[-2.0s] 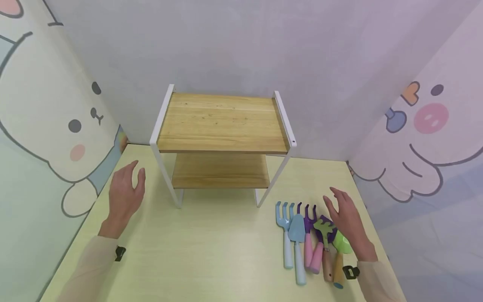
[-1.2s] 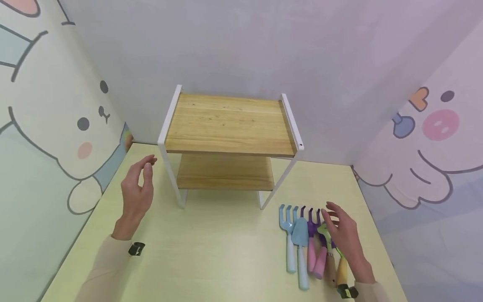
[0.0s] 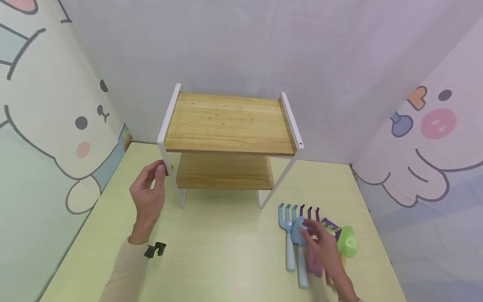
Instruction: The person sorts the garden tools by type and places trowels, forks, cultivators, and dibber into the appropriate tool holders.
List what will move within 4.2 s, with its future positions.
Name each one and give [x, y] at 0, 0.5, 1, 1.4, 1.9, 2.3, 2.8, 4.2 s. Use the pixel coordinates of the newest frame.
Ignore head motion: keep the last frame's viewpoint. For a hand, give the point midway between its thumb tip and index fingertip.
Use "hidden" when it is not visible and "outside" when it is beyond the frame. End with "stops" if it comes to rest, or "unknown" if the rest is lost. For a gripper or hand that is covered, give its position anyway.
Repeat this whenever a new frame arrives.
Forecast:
light blue garden fork: [289, 234] [289, 234] [289, 234] [289, 234] [286, 234] [285, 233] [286, 232] [303, 227]
left hand: [160, 165] [166, 167] [167, 167] [167, 167] [167, 167] stops
right hand: [304, 229] [293, 237] [291, 245] [291, 248] [287, 249] [288, 250] [289, 246] [304, 243]

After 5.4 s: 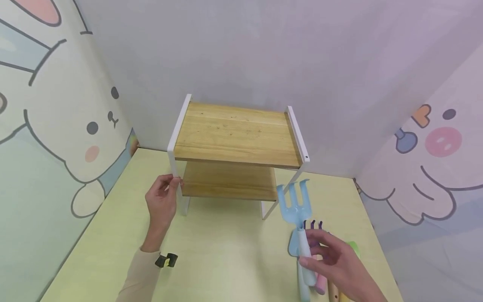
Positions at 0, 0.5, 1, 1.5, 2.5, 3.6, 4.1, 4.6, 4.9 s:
light blue garden fork: [301, 229] [292, 213] [280, 197] [270, 181] [249, 154] [228, 136] [220, 132] [217, 130] [215, 127]
right hand: [305, 252] [295, 235] [285, 219] [274, 204] [252, 172] [228, 149] [218, 144] [212, 141] [209, 137]

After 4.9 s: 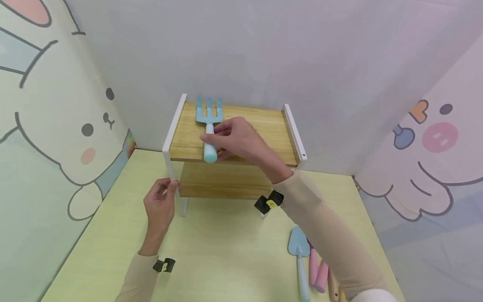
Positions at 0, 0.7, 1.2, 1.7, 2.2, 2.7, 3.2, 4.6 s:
right hand: [204, 137] [199, 138] [202, 129] [209, 133] [221, 140] [234, 148] [248, 164] [281, 213]

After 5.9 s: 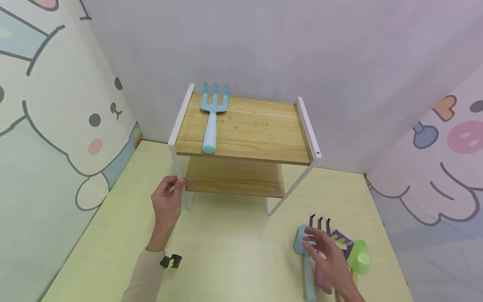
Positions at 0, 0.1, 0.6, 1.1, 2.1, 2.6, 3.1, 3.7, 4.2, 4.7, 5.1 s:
light blue garden trowel: [306, 259] [306, 259] [306, 259] [306, 259] [306, 261] [305, 259] [307, 252] [306, 246] [299, 242] [290, 235] [281, 227]
right hand: [308, 240] [308, 242] [309, 254] [308, 263] [305, 273] [306, 271] [308, 264] [306, 259] [298, 255] [289, 248] [281, 240]

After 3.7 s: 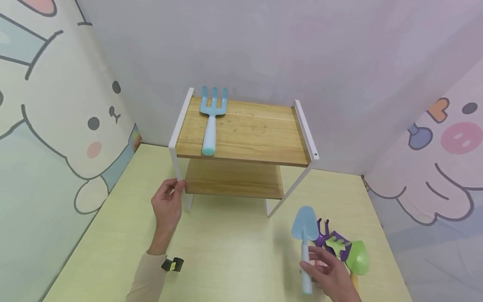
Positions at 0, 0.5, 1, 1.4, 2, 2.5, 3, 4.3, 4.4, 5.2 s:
light blue garden trowel: [305, 247] [298, 242] [289, 235] [280, 227] [272, 213] [265, 203] [257, 191] [235, 172] [233, 171] [222, 166]
right hand: [305, 260] [298, 255] [288, 249] [280, 241] [271, 227] [264, 216] [256, 205] [233, 182] [231, 180] [219, 171]

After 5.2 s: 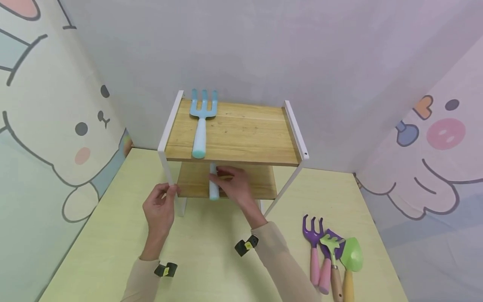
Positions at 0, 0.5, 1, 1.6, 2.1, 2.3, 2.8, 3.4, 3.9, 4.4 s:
right hand: [211, 173] [207, 171] [205, 169] [206, 162] [205, 166] [208, 169] [214, 174] [221, 182] [234, 193] [251, 203]

